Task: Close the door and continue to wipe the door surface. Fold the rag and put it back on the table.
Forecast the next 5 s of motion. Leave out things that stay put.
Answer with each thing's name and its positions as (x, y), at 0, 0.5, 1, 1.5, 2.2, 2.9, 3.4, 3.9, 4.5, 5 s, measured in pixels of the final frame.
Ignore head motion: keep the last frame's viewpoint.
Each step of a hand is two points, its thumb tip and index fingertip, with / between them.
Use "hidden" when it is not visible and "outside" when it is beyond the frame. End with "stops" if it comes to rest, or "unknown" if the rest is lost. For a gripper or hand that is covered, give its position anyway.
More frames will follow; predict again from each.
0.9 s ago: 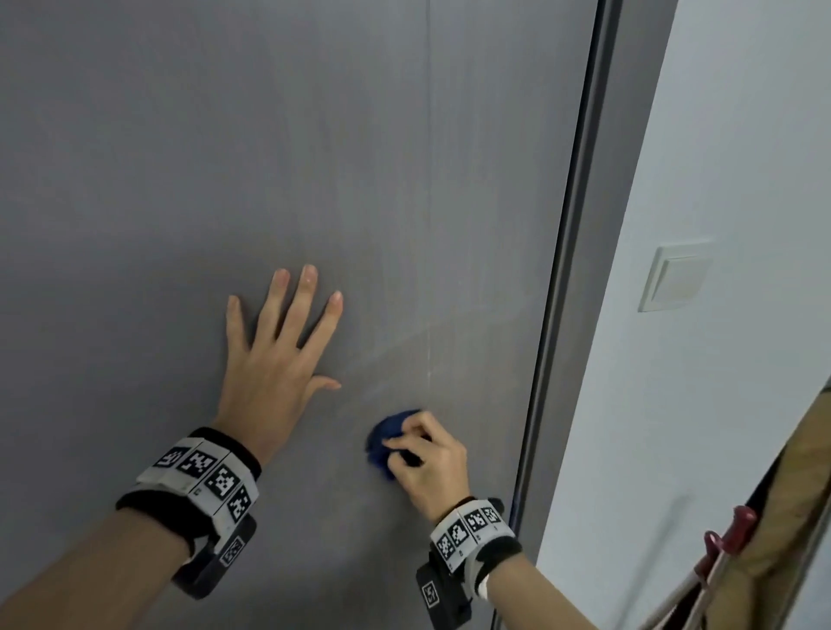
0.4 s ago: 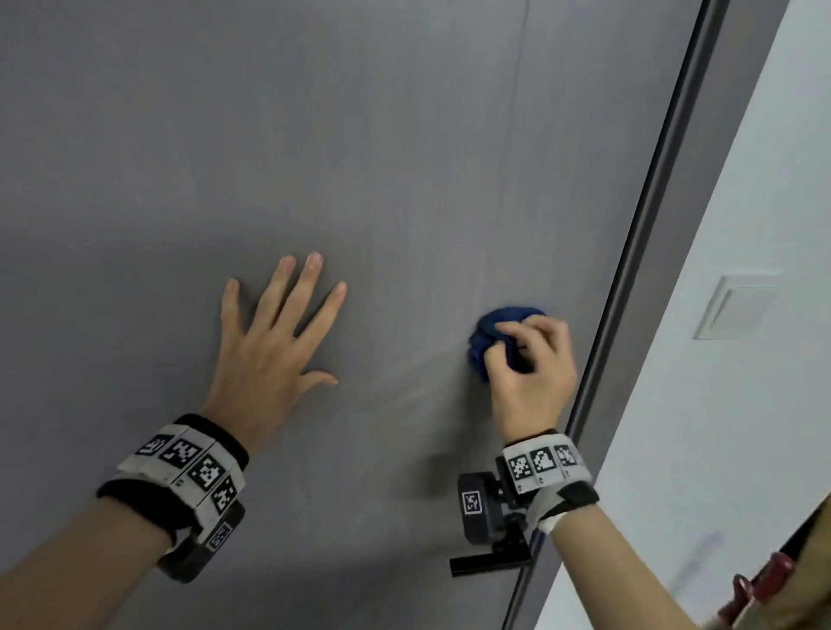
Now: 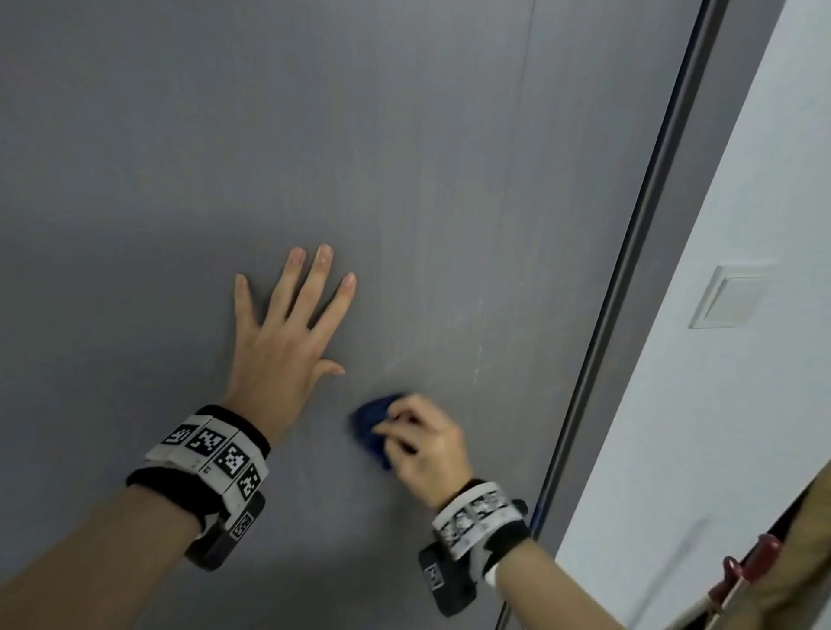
blue rag: (379, 427) (424, 421) (388, 494) (564, 553) outside hidden hidden hidden hidden hidden
left hand: (332, 377)/(339, 279) (335, 390)/(342, 294) (338, 434)/(351, 368) (448, 546)/(448, 488) outside unknown
right hand: (396, 431)/(380, 427) (423, 432)/(416, 427) (402, 505)/(390, 495) (587, 543)/(576, 533) outside unknown

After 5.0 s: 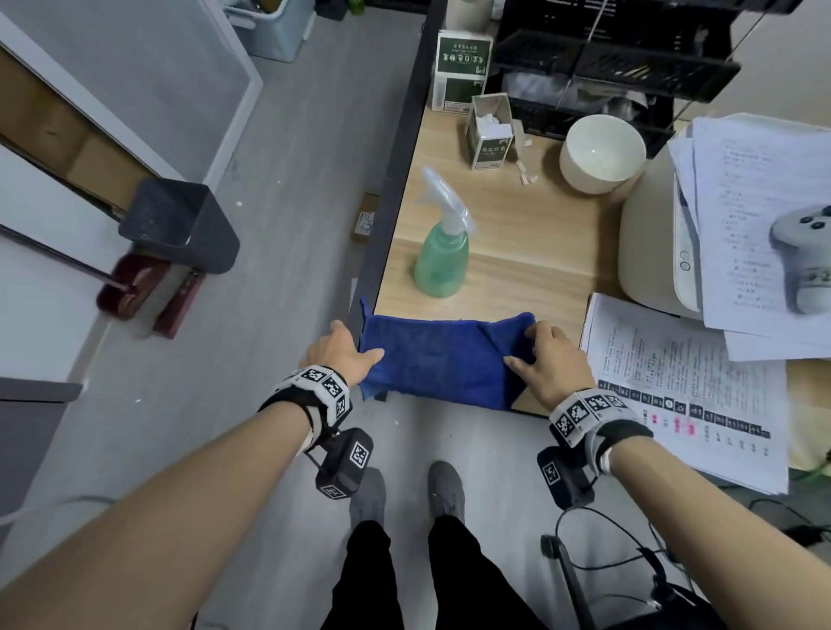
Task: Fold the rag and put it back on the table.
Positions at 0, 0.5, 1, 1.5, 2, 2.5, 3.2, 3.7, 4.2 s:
blue rag: (447, 360) (436, 330) (417, 336) (480, 338) (473, 339) (470, 343) (478, 346) (490, 331) (475, 313)
green spray bottle: (443, 249) (443, 249) (443, 249) (443, 249) (443, 249) (443, 249) (443, 249) (443, 250) (408, 298)
left hand: (378, 352)/(348, 349) (341, 323)/(336, 333) (331, 323)/(330, 321) (471, 321)/(472, 303) (442, 336)/(426, 339) (427, 335)/(425, 346) (439, 333)/(449, 323) (469, 279)/(443, 237) (416, 337)/(412, 274)
right hand: (509, 358)/(529, 340) (549, 357)/(548, 335) (469, 375)/(462, 339) (531, 353)/(525, 335) (512, 341)/(520, 337) (513, 340)/(524, 356) (520, 344)/(513, 344) (488, 362)/(484, 327) (476, 336)/(465, 314)

